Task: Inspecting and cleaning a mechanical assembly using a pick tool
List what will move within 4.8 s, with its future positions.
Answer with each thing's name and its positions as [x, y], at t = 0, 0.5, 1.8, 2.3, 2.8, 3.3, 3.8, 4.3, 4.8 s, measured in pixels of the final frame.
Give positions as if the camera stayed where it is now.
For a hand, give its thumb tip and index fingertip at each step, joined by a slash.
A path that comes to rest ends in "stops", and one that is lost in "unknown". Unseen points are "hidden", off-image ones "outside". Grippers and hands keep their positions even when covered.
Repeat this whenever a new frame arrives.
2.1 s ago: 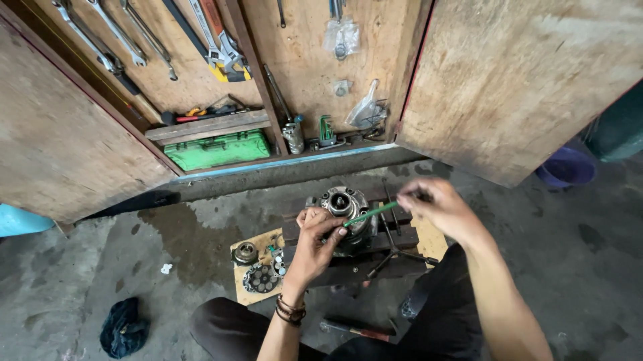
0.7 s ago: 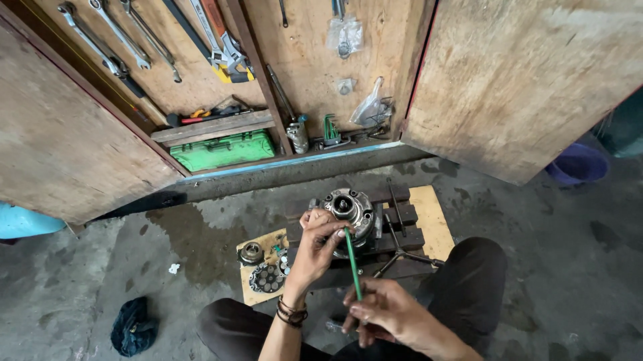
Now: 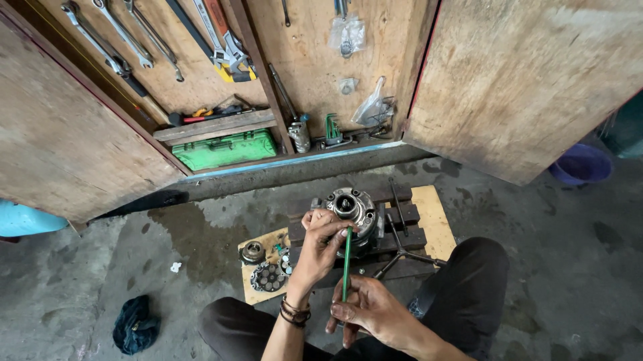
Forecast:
green hex key: [347, 265] [344, 264] [381, 232] [360, 194] [366, 210] [400, 216] [396, 218] [381, 228] [370, 252]
left hand: [351, 233]/[358, 231] [351, 233]/[359, 232] [352, 230]/[357, 223] [350, 229]/[353, 223] [345, 229]/[349, 221] [355, 237]/[352, 227] [356, 238]/[349, 227] [348, 233]/[353, 213] [350, 233]/[355, 220]
right hand: [336, 309]/[335, 307] [334, 305]/[333, 303] [408, 244]/[400, 245] [367, 182]/[363, 171] [388, 203]/[385, 199] [427, 218]/[422, 224] [418, 224]/[411, 227] [402, 242]/[401, 234] [382, 288]/[377, 277]

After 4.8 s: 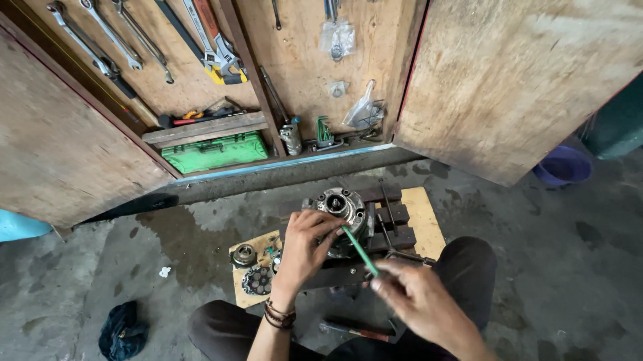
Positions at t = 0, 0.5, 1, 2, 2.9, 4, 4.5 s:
green hex key: [362, 253] [338, 263] [360, 200] [340, 266] [330, 259] [357, 198] [359, 200]
right hand: [374, 288]/[369, 278] [328, 306]/[322, 306] [378, 179]/[375, 172] [342, 313]/[338, 308] [317, 294]/[313, 296] [370, 180]/[367, 171] [379, 179]/[373, 174]

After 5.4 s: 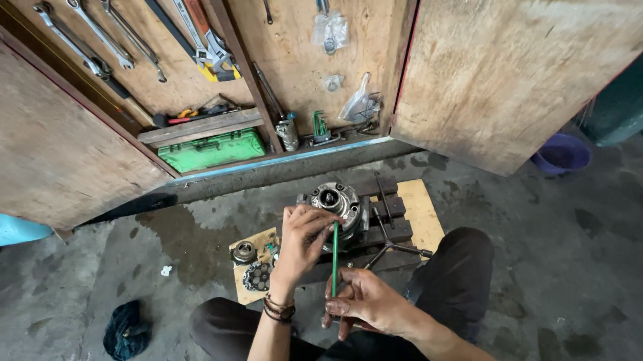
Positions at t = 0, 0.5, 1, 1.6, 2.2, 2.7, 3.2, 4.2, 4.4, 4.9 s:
green hex key: [335, 261] [332, 261] [336, 263] [358, 200] [356, 201] [356, 258] [337, 262] [326, 261] [328, 262] [361, 201]
right hand: [332, 307]/[331, 298] [328, 308]/[326, 299] [336, 308]/[334, 301] [379, 181]/[374, 173] [385, 185]/[380, 182] [378, 301]/[368, 289] [336, 310]/[337, 299] [313, 303]/[313, 295] [319, 304]/[317, 294] [385, 181]/[383, 177]

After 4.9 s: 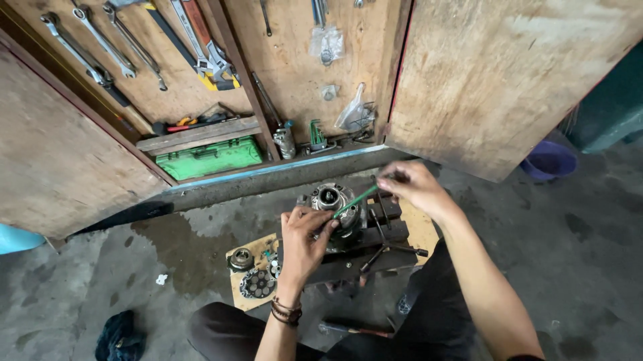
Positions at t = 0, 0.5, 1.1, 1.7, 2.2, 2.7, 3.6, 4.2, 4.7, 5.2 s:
green hex key: [357, 200] [341, 190] [359, 236] [333, 260] [331, 261] [347, 256] [339, 194] [352, 246] [330, 260] [325, 259]
right hand: [380, 181]/[378, 177] [340, 167]/[341, 157] [390, 254]/[380, 242] [332, 301]/[330, 298] [329, 302]/[328, 299] [357, 292]/[349, 288] [340, 166]/[336, 153] [379, 274]/[365, 268] [327, 293]/[325, 286] [320, 293]/[318, 286]

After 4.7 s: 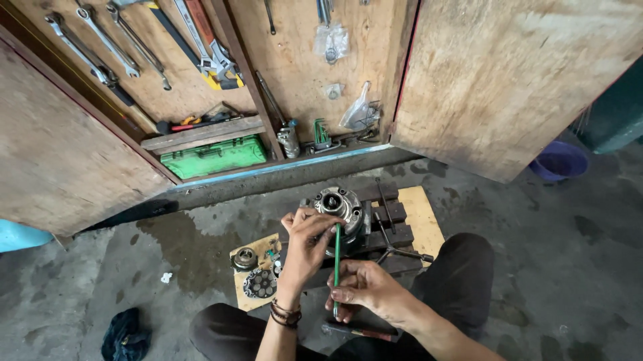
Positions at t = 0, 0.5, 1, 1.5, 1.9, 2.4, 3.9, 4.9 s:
green hex key: [337, 262] [331, 261] [326, 259] [366, 222] [346, 197] [338, 192] [333, 194] [328, 193]
right hand: [333, 296]/[331, 288] [326, 296]/[325, 288] [314, 293]/[312, 284] [392, 222]/[387, 221] [354, 175]/[354, 163] [336, 173]/[333, 152] [315, 161]/[310, 154] [304, 161]/[299, 162]

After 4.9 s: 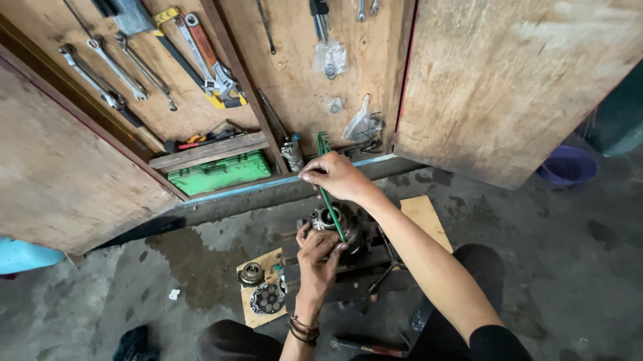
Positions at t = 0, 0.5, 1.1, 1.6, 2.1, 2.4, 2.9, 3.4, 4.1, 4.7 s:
green hex key: [331, 210] [334, 213] [334, 205] [362, 236] [347, 272] [343, 274] [374, 232] [346, 205] [363, 268] [347, 277]
left hand: [346, 247]/[344, 239] [348, 246]/[345, 238] [344, 240]/[341, 233] [330, 233]/[334, 228] [339, 242]/[346, 234] [340, 244]/[346, 236] [343, 240]/[345, 236] [341, 236]/[337, 230] [343, 245]/[348, 237] [342, 247]/[348, 241]
right hand: [306, 179]/[302, 180] [311, 179]/[305, 181] [318, 171]/[310, 173] [399, 237]/[396, 250] [349, 315]/[350, 305] [338, 314]/[341, 308] [409, 228]/[403, 220] [347, 174]/[345, 168] [377, 303]/[366, 289] [348, 318]/[336, 294]

